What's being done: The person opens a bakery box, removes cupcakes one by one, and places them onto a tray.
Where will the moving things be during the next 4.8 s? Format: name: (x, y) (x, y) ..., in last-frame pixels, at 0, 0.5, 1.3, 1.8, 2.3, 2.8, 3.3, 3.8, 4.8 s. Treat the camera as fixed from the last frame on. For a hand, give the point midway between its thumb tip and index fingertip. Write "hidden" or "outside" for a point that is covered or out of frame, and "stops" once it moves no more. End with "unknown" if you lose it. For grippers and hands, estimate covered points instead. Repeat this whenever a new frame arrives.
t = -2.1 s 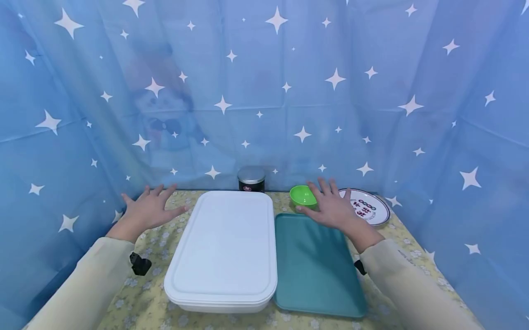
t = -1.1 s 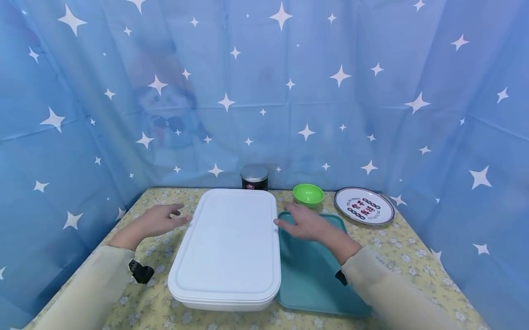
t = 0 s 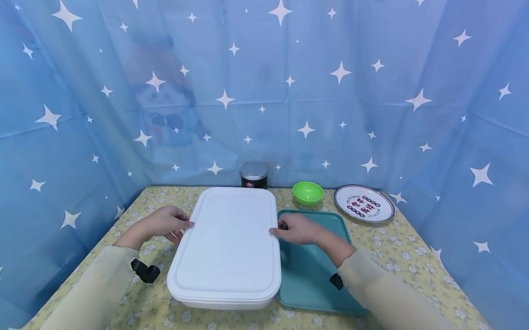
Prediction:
white rectangular box lid: (230, 237) (231, 236) (231, 231) (231, 231) (229, 229) (224, 226) (210, 219) (201, 218) (165, 217)
left hand: (200, 226) (201, 224) (201, 220) (200, 220) (198, 217) (192, 214) (179, 209) (167, 207) (131, 209)
right hand: (280, 233) (281, 233) (283, 224) (282, 224) (282, 220) (276, 216) (263, 211) (253, 209) (217, 204)

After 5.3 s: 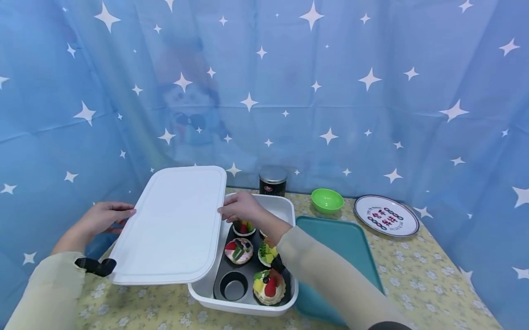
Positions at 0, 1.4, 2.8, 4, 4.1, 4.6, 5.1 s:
white rectangular box lid: (174, 220) (162, 222) (165, 234) stops
left hand: (141, 210) (130, 209) (134, 224) (145, 214) (149, 212) (166, 207) (193, 213)
right hand: (224, 210) (209, 218) (209, 216) (212, 207) (214, 204) (244, 199) (269, 213)

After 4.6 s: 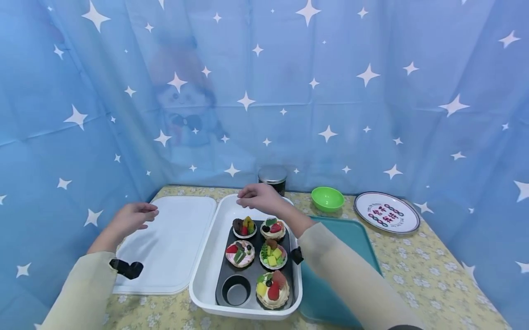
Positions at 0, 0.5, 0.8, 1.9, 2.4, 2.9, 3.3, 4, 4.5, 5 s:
cream cupcake with strawberry and yellow fruit: (273, 291) (273, 291) (273, 291) (273, 291) (271, 291) (270, 290) (271, 291) (275, 279) (294, 242) (320, 220)
left hand: (164, 211) (192, 217) (208, 227) (217, 233) stops
right hand: (244, 201) (270, 215) (274, 231) (277, 290) (273, 292) (273, 293) (274, 293) (277, 280) (299, 240) (324, 218)

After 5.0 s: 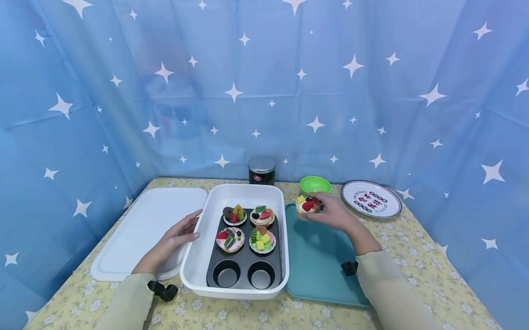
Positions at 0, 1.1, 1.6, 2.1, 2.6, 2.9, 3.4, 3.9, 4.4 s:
right hand: (311, 205) (309, 210) (310, 209) (310, 212) (310, 213) (310, 213) (311, 209) (286, 218) (268, 242)

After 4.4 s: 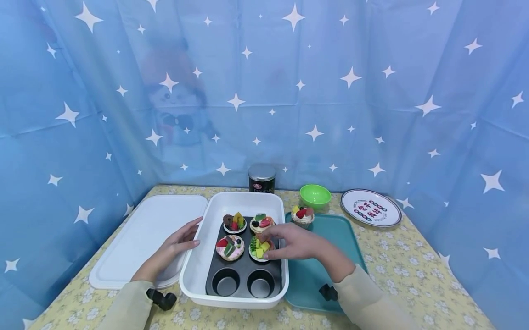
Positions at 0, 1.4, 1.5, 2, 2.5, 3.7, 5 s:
cupcake with green and yellow fruit topping: (262, 248) (262, 248) (262, 248) (262, 248) (261, 248) (260, 246) (281, 225)
right hand: (267, 248) (267, 249) (265, 249) (264, 248) (263, 249) (263, 245) (285, 224)

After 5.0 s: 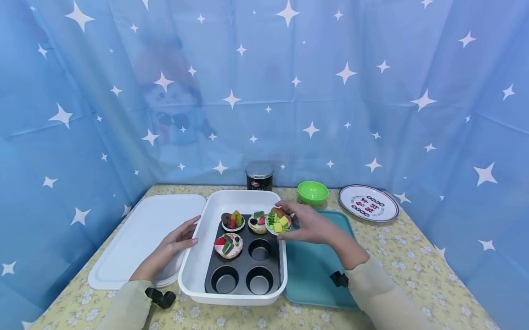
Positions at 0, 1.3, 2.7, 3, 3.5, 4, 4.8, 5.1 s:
cupcake with green and yellow fruit topping: (279, 222) (322, 211) (332, 213) stops
right hand: (282, 221) (326, 210) (338, 212) (337, 211) (341, 215) (339, 214) (339, 208) (335, 202)

